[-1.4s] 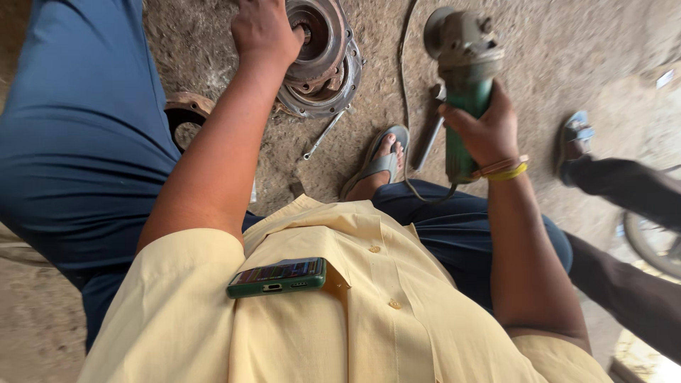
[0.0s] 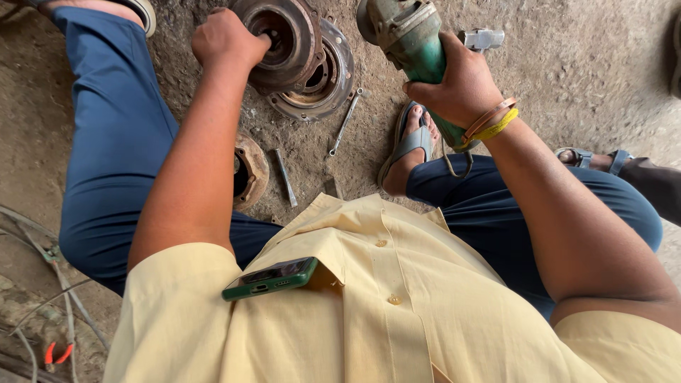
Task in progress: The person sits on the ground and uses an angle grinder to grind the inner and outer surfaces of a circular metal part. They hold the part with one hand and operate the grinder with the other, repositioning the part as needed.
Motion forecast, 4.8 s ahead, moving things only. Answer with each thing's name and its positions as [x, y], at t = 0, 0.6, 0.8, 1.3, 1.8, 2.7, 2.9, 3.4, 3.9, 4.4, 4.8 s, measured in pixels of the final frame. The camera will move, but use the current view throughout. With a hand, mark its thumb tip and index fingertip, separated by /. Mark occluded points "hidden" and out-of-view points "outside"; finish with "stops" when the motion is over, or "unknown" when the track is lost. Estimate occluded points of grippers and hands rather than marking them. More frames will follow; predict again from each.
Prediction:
green angle grinder: [421, 59] [375, 79] [366, 82] [356, 47] [339, 25] [352, 88] [352, 64] [350, 84] [344, 48] [347, 45] [349, 69]
rusty round metal housing with central hub: [277, 40] [283, 47] [283, 47] [281, 48] [280, 54] [280, 50] stops
left hand: [265, 41]/[225, 30] [294, 77]/[240, 23] [294, 77]/[242, 21] [295, 80]/[238, 24] [293, 82]/[249, 44] [292, 74]/[253, 50] [291, 76]/[253, 53] [290, 76]/[249, 57] [289, 79]/[247, 62] [286, 75]/[243, 65] [285, 69]/[247, 59]
right hand: [409, 89]/[427, 43] [364, 103]/[385, 66] [357, 105]/[378, 70] [354, 73]/[368, 29] [339, 47]/[347, 3] [344, 111]/[367, 72] [346, 89]/[365, 54] [344, 107]/[364, 76] [336, 75]/[355, 41] [344, 74]/[360, 30] [348, 94]/[362, 49]

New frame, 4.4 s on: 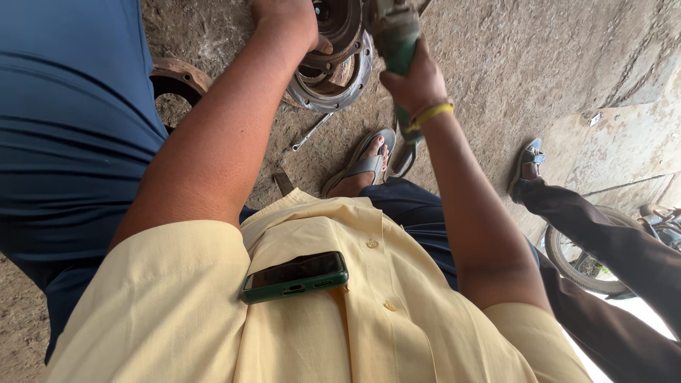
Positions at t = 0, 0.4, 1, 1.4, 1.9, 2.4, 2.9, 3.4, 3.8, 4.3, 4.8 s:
green angle grinder: [399, 51] [394, 74] [402, 28] [394, 16] [390, 83] [398, 53] [391, 61] [385, 80] [391, 71] [391, 57] [397, 51]
left hand: [329, 46]/[284, 10] [328, 40]/[289, 7] [327, 49]/[290, 13] [329, 49]/[293, 14] [329, 49]/[292, 16] [328, 56]/[297, 28] [330, 52]/[292, 18] [332, 55]/[292, 13] [332, 58]/[292, 8] [333, 60]/[291, 4] [332, 63]/outside
right hand: [385, 76]/[415, 44] [384, 96]/[413, 62] [388, 56]/[424, 7] [384, 40]/outside [377, 103]/[404, 72] [380, 71]/[408, 40] [375, 80]/[405, 51] [367, 100]/[397, 74] [370, 87]/[401, 62] [371, 78]/[405, 49] [378, 67]/[413, 35]

